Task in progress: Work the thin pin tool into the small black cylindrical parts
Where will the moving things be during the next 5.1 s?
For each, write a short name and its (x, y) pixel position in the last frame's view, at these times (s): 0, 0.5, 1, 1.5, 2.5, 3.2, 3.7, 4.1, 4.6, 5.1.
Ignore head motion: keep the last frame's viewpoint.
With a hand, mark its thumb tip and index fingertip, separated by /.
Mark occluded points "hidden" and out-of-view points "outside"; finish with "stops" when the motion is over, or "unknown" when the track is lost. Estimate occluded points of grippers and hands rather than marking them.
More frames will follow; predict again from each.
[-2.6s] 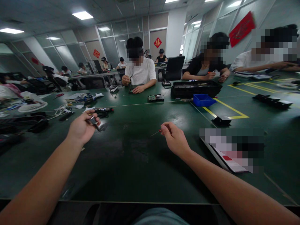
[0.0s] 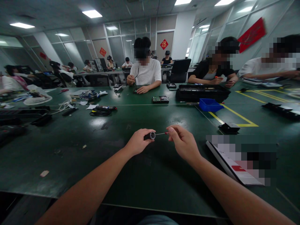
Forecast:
small black cylindrical part: (150, 136) (150, 136) (152, 136) (151, 135) (150, 135) (150, 134) (150, 134) (151, 136) (150, 135) (145, 131)
left hand: (153, 140)/(156, 132) (153, 140)/(156, 133) (155, 141)/(158, 133) (154, 139)/(156, 131) (153, 139)/(156, 132) (153, 137)/(155, 130) (153, 138)/(156, 129) (153, 140)/(156, 130) (152, 139)/(155, 131) (152, 132)/(149, 129)
right hand: (170, 129)/(166, 131) (170, 128)/(167, 128) (175, 124)/(172, 128) (170, 125)/(169, 131) (170, 128)/(167, 129) (176, 124)/(173, 128) (171, 127)/(169, 130) stops

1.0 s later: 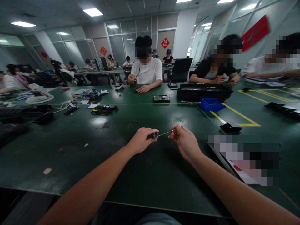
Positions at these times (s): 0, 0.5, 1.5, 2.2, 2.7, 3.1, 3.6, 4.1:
small black cylindrical part: (153, 136) (152, 134) (151, 134) (151, 133) (152, 134) (152, 135) (152, 135) (146, 130)
left hand: (156, 140)/(159, 132) (155, 138)/(157, 131) (155, 138)/(157, 131) (154, 137)/(157, 129) (155, 138)/(157, 128) (155, 139)/(158, 129) (154, 138)/(156, 130) (153, 132)/(150, 128)
right hand: (177, 123)/(173, 128) (172, 125)/(171, 130) (172, 128)/(168, 128) (177, 123)/(175, 127) (173, 126)/(170, 129) stops

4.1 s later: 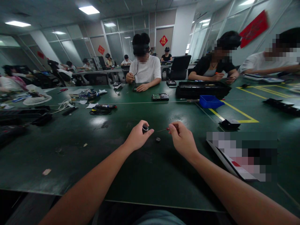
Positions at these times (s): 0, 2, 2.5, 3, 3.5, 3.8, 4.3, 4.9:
small black cylindrical part: hidden hidden hidden (33, 132) (95, 115) (127, 121) (152, 135) (149, 134)

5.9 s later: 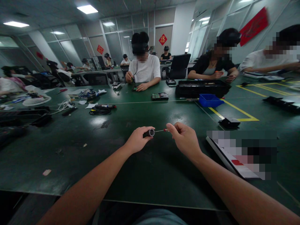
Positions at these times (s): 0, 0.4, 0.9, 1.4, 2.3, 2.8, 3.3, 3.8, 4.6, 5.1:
small black cylindrical part: (150, 133) (149, 133) (149, 132) (149, 132) (150, 133) (150, 133) (150, 133) (150, 132) (151, 134) (143, 126)
left hand: (152, 137)/(155, 129) (152, 137)/(155, 129) (152, 137)/(155, 128) (153, 136)/(156, 127) (153, 137)/(156, 129) (153, 137)/(156, 129) (153, 137)/(155, 129) (151, 135)/(155, 127) (153, 138)/(155, 129) (149, 127)/(147, 122)
right hand: (167, 124)/(172, 135) (166, 129)/(165, 129) (169, 127)/(164, 128) (172, 121)/(169, 124) (169, 123)/(167, 128) (170, 124)/(166, 130) (170, 124)/(169, 122) (175, 120)/(173, 124) (169, 125)/(167, 126) (171, 124)/(169, 126)

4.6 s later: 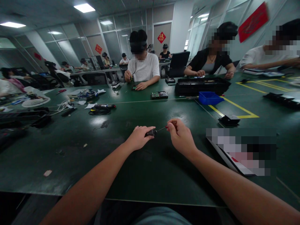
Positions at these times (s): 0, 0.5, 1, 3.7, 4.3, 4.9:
small black cylindrical part: (151, 133) (143, 125) (149, 132) hidden hidden hidden
left hand: (153, 136)/(155, 128) (148, 126)/(147, 121) (154, 132)/(155, 129) unknown

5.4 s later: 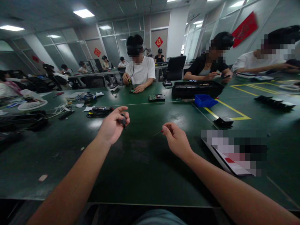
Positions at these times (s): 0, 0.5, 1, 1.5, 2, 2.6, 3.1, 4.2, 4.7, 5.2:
thin red-handled screwdriver: (162, 131) (161, 131) (161, 137) (164, 128) (161, 130) (162, 131) (162, 132) (164, 128) (162, 131) (160, 131)
small black cylindrical part: (122, 120) (153, 139) (147, 134) stops
left hand: (124, 118)/(126, 109) (152, 143)/(159, 137) (150, 139)/(153, 131) (150, 137)/(152, 129) stops
right hand: (164, 127)/(162, 129) (163, 128)/(161, 129) (161, 128)/(162, 134) (168, 122)/(165, 125) (162, 125)/(168, 135) (164, 125)/(161, 130) (164, 127)/(161, 127) (168, 122)/(165, 125) (162, 125)/(168, 137) (162, 130)/(160, 131)

